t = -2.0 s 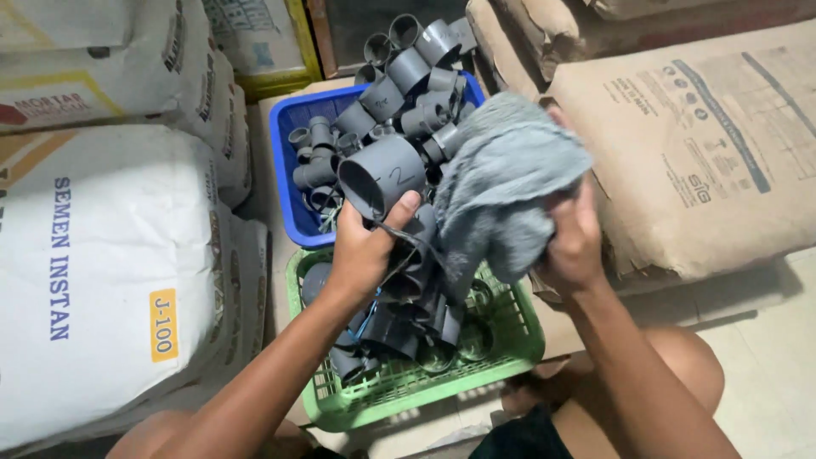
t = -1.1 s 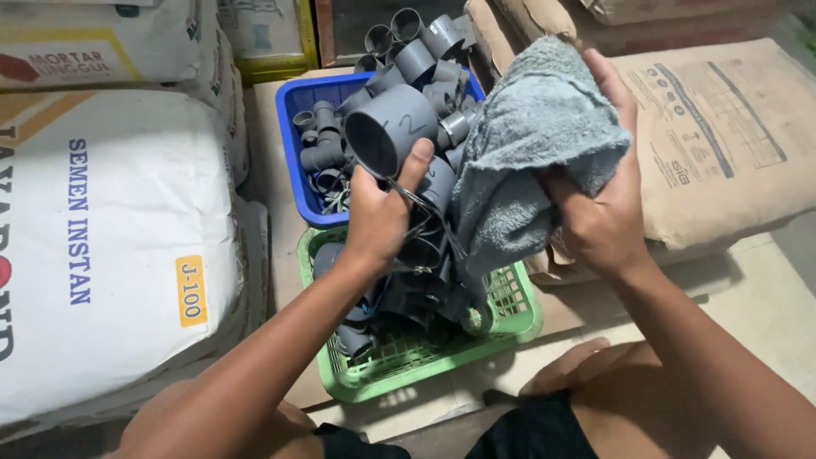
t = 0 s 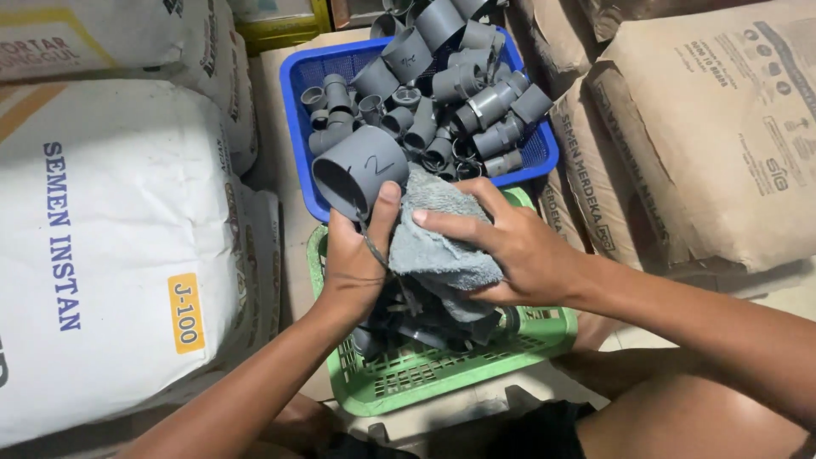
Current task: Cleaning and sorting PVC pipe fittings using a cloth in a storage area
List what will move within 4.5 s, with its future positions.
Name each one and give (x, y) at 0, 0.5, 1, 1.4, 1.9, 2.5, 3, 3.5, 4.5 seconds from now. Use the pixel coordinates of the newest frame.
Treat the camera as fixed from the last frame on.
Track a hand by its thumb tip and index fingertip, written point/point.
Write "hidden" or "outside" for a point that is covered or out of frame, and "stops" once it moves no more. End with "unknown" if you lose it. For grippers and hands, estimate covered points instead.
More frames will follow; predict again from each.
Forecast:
tied bundle of gray PVC couplings: (379, 210) (368, 213) (386, 220) (407, 230) (380, 224) (408, 233) (434, 245) (455, 273) (410, 226)
gray-blue cloth: (441, 242) (439, 263) (453, 252) (482, 211) (478, 264) (465, 256) (510, 234) (533, 254) (471, 316)
left hand: (392, 194)/(387, 174) (373, 183)/(379, 166) (364, 187)/(385, 175) (391, 198)/(404, 179) (314, 162)/(362, 148) (412, 205)/(434, 197) (451, 261)/(447, 211) (478, 307)/(477, 234) (396, 210)/(401, 202)
right hand: (465, 287)/(423, 217) (466, 299)/(427, 204) (469, 291)/(428, 206) (481, 251)/(489, 139) (523, 296)/(448, 224) (495, 286)/(446, 215) (499, 228)/(479, 190) (508, 263)/(496, 222) (458, 338)/(464, 270)

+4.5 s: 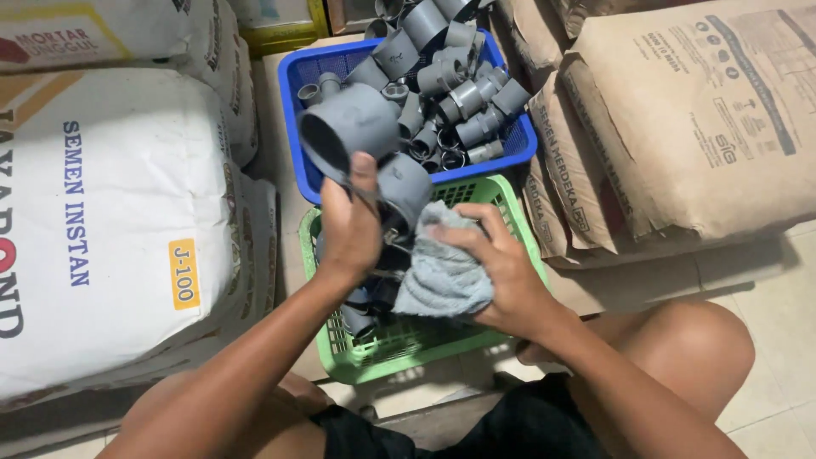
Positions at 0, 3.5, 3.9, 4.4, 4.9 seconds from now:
tied bundle of gray PVC couplings: (386, 185) (429, 216) (418, 230) (443, 228) (424, 240)
gray-blue cloth: (444, 268) (504, 205) (472, 195) (500, 184) (499, 196)
left hand: (371, 165)/(381, 167) (444, 198)/(453, 179) (438, 188)/(433, 176) (421, 220)/(426, 198) (388, 216)/(393, 190)
right hand: (433, 290)/(436, 225) (660, 241)/(644, 120) (453, 262)/(473, 182) (475, 227)/(481, 208) (499, 208)/(505, 142)

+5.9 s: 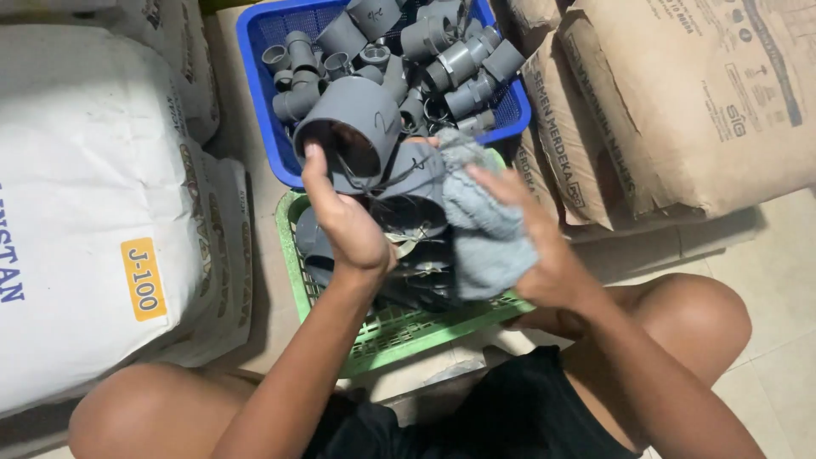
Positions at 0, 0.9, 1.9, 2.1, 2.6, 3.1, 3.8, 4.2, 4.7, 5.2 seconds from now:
tied bundle of gray PVC couplings: (395, 198) (237, 158) (430, 202) (464, 193) (425, 221) (371, 184) (409, 155) (463, 183) (407, 197) (413, 201)
gray-blue cloth: (485, 219) (460, 210) (507, 183) (516, 209) (456, 229) (472, 155) (475, 185) (530, 172) (478, 185) (522, 161)
left hand: (306, 150)/(329, 116) (49, 174)/(60, 67) (287, 134)/(316, 55) (383, 126)/(380, 65) (345, 151)/(384, 82) (345, 123)/(351, 85) (448, 173)/(393, 120) (455, 188)/(423, 102) (346, 160)/(379, 118) (329, 160)/(378, 117)
right hand: (470, 248)/(476, 167) (525, 221)/(498, 175) (477, 203)/(490, 137) (501, 184)/(477, 162) (451, 207)/(431, 194) (517, 134)/(492, 122) (424, 254)/(491, 134) (492, 205)/(520, 141) (447, 236)/(457, 168) (502, 195)/(508, 135)

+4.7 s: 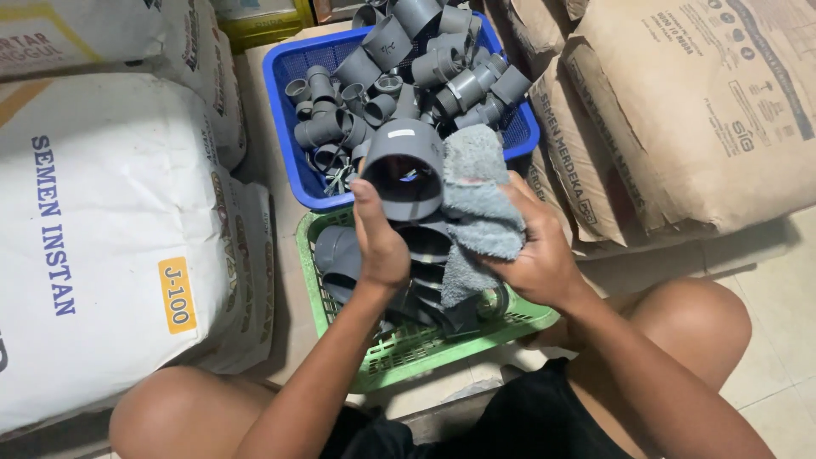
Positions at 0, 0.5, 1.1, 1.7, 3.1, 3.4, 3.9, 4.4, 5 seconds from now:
tied bundle of gray PVC couplings: (414, 217) (420, 220) (372, 200) (368, 198) (309, 184) (353, 187) (424, 191) (429, 182) (431, 187)
gray-blue cloth: (478, 204) (517, 182) (472, 220) (449, 219) (452, 270) (502, 222) (483, 216) (508, 196) (498, 208)
left hand: (357, 186)/(388, 147) (343, 186)/(387, 146) (229, 168)/(305, 112) (249, 171)/(305, 116) (161, 197)/(151, 154) (211, 167)/(270, 110) (382, 181)/(407, 138) (480, 191)/(460, 168) (453, 196)/(467, 212)
right hand: (450, 251)/(459, 190) (500, 212)/(503, 159) (477, 252)/(463, 217) (461, 278)/(441, 221) (470, 297)/(464, 291) (563, 224)/(531, 196) (440, 274)/(457, 214) (470, 232)/(487, 193) (467, 262)/(479, 201)

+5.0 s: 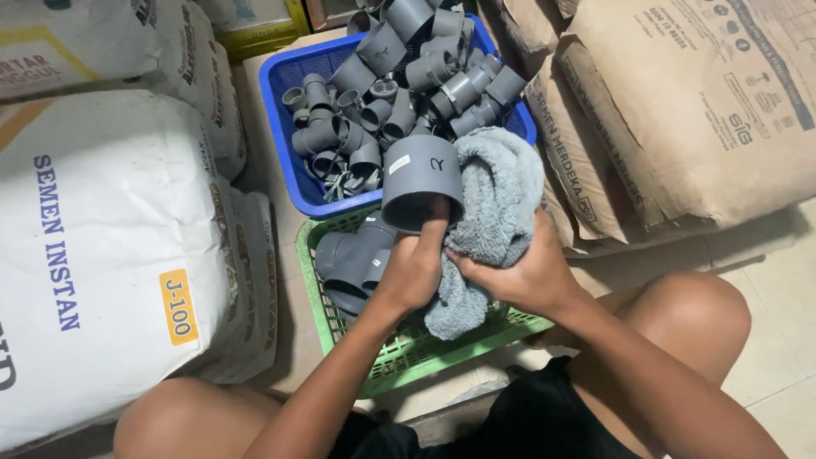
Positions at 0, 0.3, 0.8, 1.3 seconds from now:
tied bundle of gray PVC couplings: (423, 191) (448, 199) (513, 233) (432, 205)
gray-blue cloth: (491, 210) (534, 175) (617, 150) (509, 198)
left hand: (444, 200)/(461, 215) (452, 200)/(461, 181) (444, 215)/(443, 153) (459, 211)/(450, 209)
right hand: (461, 266)/(472, 205) (497, 203)/(512, 164) (615, 155)/(582, 144) (474, 245)/(485, 212)

